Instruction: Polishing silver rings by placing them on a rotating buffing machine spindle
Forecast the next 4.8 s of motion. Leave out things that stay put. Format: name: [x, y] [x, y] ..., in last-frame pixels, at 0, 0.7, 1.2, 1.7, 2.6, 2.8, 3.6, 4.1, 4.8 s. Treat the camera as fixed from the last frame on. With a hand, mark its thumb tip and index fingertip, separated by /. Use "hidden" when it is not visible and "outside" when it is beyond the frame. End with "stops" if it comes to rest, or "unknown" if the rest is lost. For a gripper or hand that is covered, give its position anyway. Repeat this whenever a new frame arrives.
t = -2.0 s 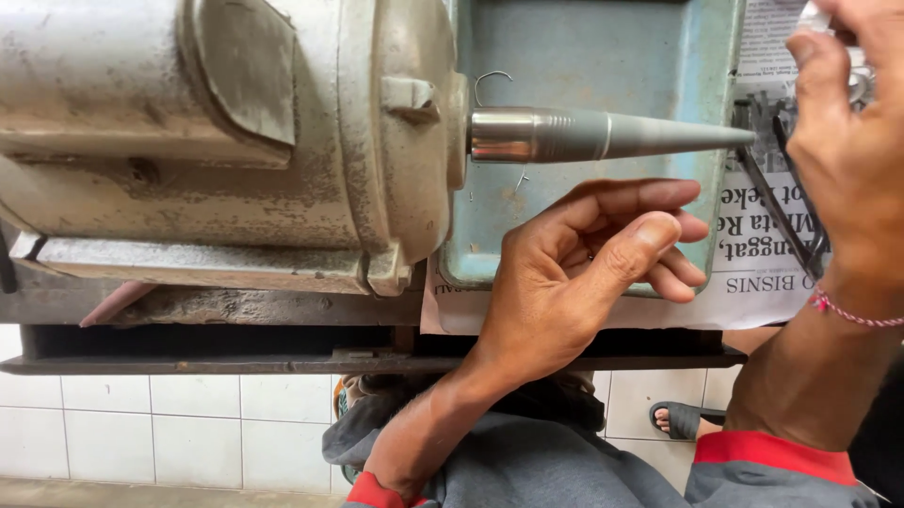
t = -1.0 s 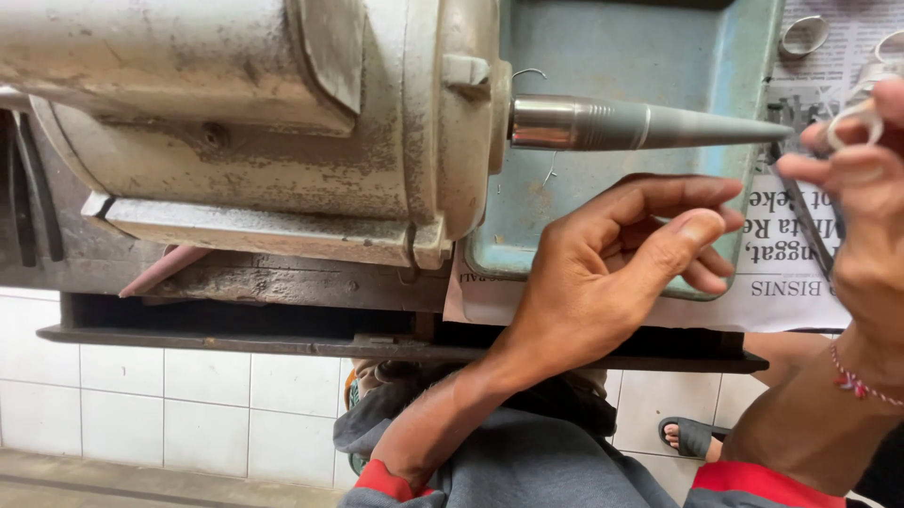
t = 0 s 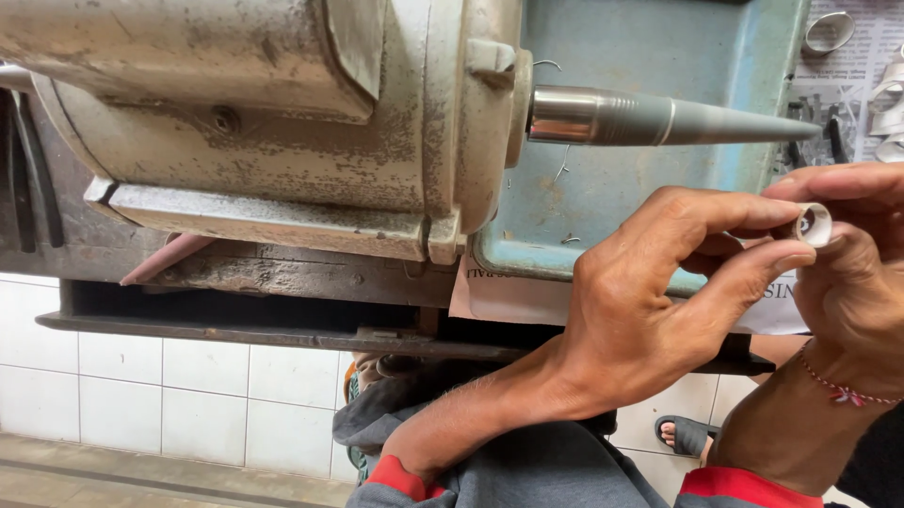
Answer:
silver ring: [814, 224] [804, 217] [831, 126] [774, 122] [753, 123] [750, 124] [743, 121] [739, 119] [725, 115]
left hand: [792, 260]/[780, 214] [773, 248]/[769, 205] [743, 209]/[763, 148] [717, 189]/[737, 147] [692, 177]/[709, 148] [692, 179]/[712, 148] [700, 187]/[718, 150] [696, 184]/[713, 152] [689, 183]/[706, 149]
right hand: [835, 234]/[823, 190] [815, 228]/[823, 194] [819, 146]/[854, 99] [765, 126]/[779, 97] [743, 133]/[747, 101] [738, 135]/[753, 105] [735, 132]/[752, 98] [730, 134]/[744, 98] [719, 129]/[740, 104]

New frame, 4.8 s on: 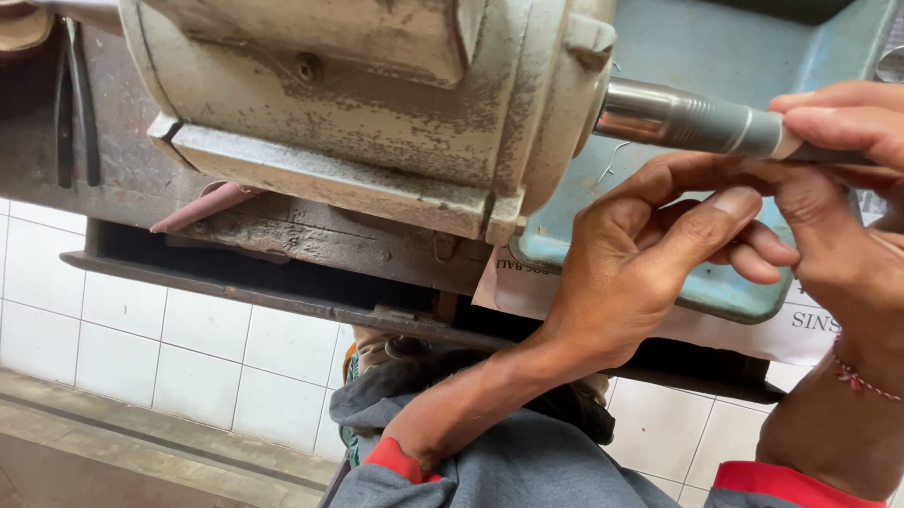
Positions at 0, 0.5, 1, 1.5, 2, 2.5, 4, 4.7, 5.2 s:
silver ring: [787, 137] [790, 136] [795, 136] [811, 142] stops
left hand: [748, 199]/[768, 168] [750, 197]/[770, 165] [748, 198]/[763, 165] [753, 200]/[776, 171] [753, 201]/[772, 172] [752, 202]/[770, 172] [745, 203]/[764, 174] [744, 227]/[772, 173] [741, 231]/[766, 172]
right hand: [778, 150]/[806, 127] [787, 155]/[799, 122] [789, 156]/[799, 124] [812, 151]/[823, 117] [804, 151]/[810, 118] [794, 151]/[807, 117] [797, 152]/[807, 118] [796, 153]/[807, 118] [803, 146]/[801, 122]

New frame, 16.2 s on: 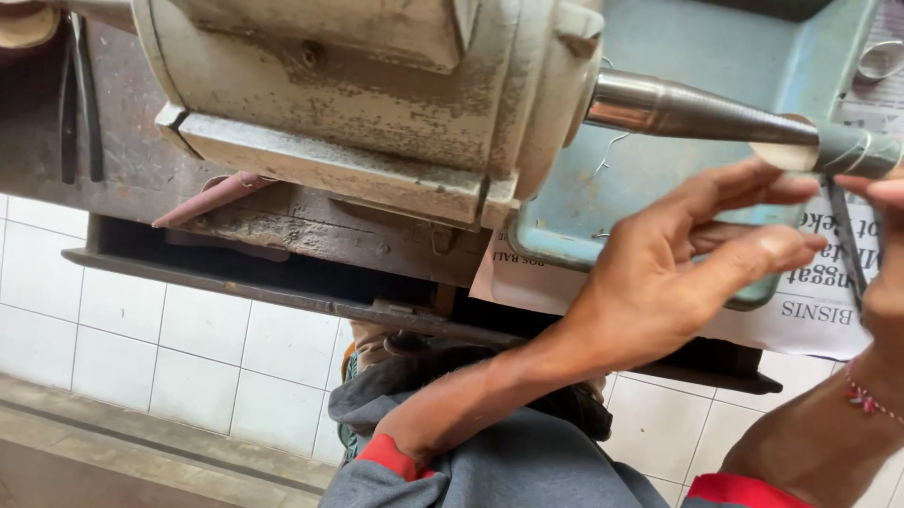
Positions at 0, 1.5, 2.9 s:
gray sandpaper cone: [855, 151] [737, 247] [758, 235]
left hand: [786, 249]/[791, 180] [759, 283]/[737, 205] [746, 266]/[728, 176]
right hand: [889, 212]/[859, 203] [884, 302]/outside [872, 283]/[846, 246]

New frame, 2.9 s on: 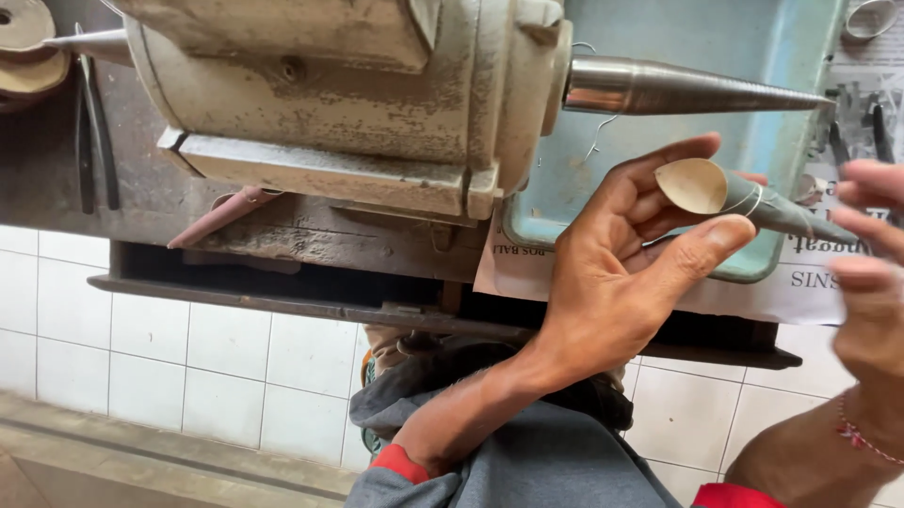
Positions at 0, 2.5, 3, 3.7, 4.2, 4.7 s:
silver ring: hidden hidden [870, 165] [840, 101] [774, 90] [813, 98]
gray sandpaper cone: [756, 205] [750, 89] [750, 89] [750, 89] [750, 89] [786, 95]
left hand: [738, 234]/[716, 147] [721, 289]/[739, 265] [718, 286]/[737, 265] [710, 283]/[731, 262] stops
right hand: [879, 243]/[851, 209] [834, 213]/[858, 165] [849, 174]/[865, 164] [817, 117]/[805, 108] [745, 97]/[760, 76] [783, 109]/[815, 87]

